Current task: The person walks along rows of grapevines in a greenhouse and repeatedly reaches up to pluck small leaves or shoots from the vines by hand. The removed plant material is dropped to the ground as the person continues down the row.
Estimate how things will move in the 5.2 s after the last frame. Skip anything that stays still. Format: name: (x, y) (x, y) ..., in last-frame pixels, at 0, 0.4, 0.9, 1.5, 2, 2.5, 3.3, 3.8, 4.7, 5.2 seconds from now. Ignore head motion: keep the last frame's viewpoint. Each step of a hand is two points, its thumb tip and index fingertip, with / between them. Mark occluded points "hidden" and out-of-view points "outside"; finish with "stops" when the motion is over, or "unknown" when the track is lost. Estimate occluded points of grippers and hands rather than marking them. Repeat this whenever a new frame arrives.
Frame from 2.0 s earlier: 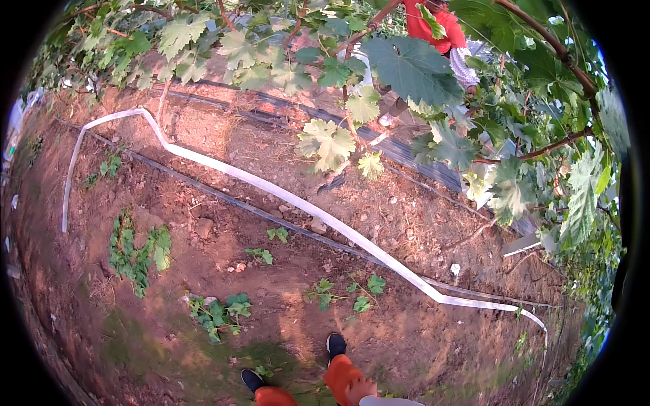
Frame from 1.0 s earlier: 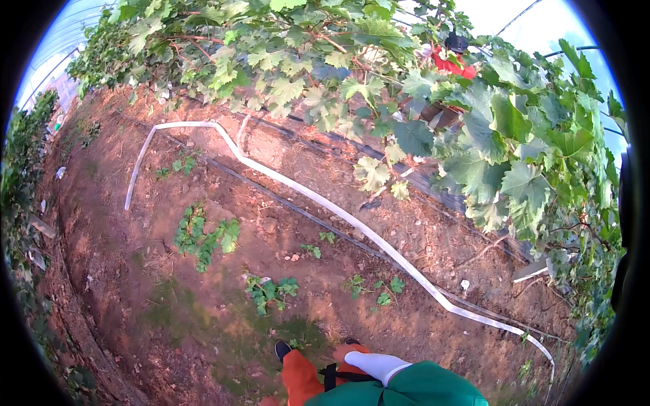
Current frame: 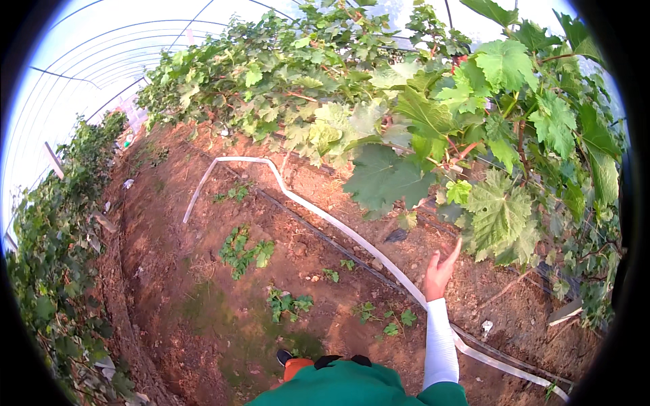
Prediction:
left hand: (296, 372)/(290, 375) (303, 389)/(301, 393) (307, 403)/outside outside outside outside unknown
right hand: (428, 262)/(438, 255) (445, 217)/(460, 205) (342, 292)/(347, 277) (325, 325)/(326, 318) (269, 367)/(268, 362) (247, 376)/(248, 374) outside outside outside (311, 389)/(313, 386)

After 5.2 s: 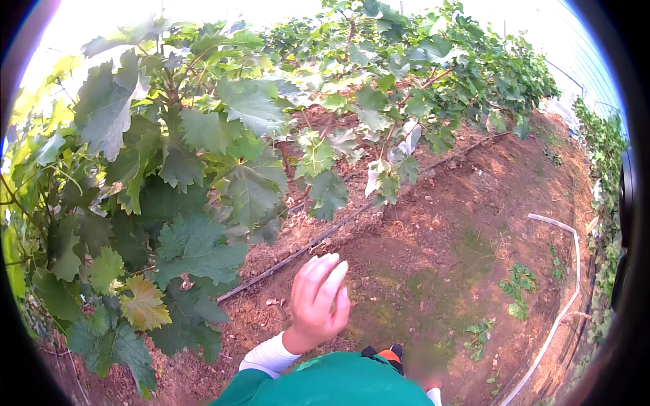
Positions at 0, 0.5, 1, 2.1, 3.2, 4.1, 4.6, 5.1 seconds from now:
small green grape leaf: hidden hidden hidden (274, 128) (339, 297) stops
left hand: (338, 288)/(342, 265) (262, 150)/(253, 129) (243, 227)/(238, 229) (233, 227)/(229, 214) (235, 232)/(230, 218) (233, 230)/(230, 217) (237, 231)/(233, 224) (235, 229)/(230, 219)
right hand: (424, 370)/(423, 370) (425, 346)/(424, 347) (364, 166)/(357, 153) (281, 118)/(275, 116) (198, 8)/(201, 1) (192, 14)/(193, 12) (190, 30)/(194, 22) outside/(213, 3)

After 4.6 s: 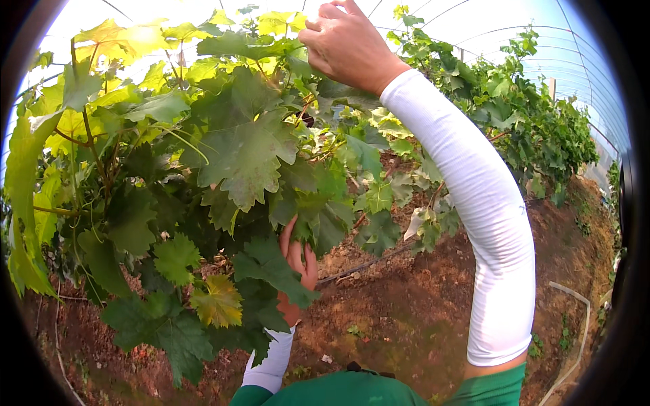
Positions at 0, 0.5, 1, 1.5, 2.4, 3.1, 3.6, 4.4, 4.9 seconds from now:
bronze young shoot tip: hidden hidden hidden hidden (443, 123) (443, 123) (443, 123) (442, 141) hidden
left hand: (303, 248)/(300, 241) (302, 246)/(299, 235) (305, 245)/(301, 231) (322, 252)/(320, 228) (427, 187)/(425, 172) (423, 153)/(423, 137) (422, 160)/(426, 143) (424, 158)/(426, 144) (423, 156)/(423, 139)
right hand: (312, 48)/(317, 41) (340, 22)/(338, 30) (424, 144)/(425, 130) (401, 300)/(397, 297) (459, 303)/(454, 302) (465, 285)/(462, 284) (456, 195)/(455, 193) (441, 150)/(442, 148) (457, 124)/(458, 123)

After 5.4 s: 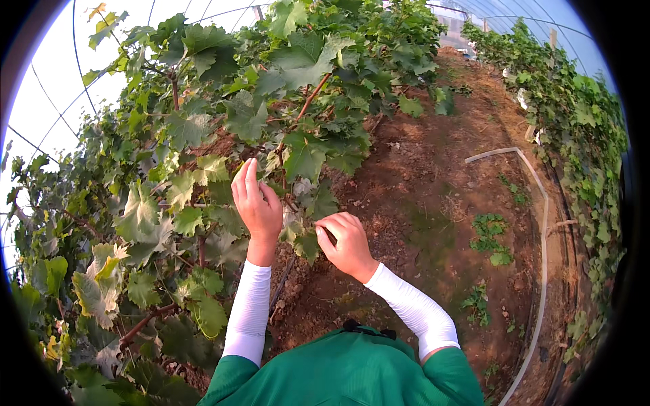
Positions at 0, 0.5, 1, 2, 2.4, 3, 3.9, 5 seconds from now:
left hand: (261, 184)/(254, 160) (325, 201)/(318, 180) (360, 245)/(357, 232) (420, 290)/(414, 286) (441, 263)/(437, 260) (450, 254)/(446, 252) (499, 233)/(494, 232) (496, 221)/(491, 221)
right hand: (320, 231)/(321, 228) (391, 266)/(388, 265) (414, 286)/(411, 282) (458, 287)/(455, 287) (474, 249)/(472, 249) (483, 241)/(481, 243) (620, 171)/(621, 168) unknown

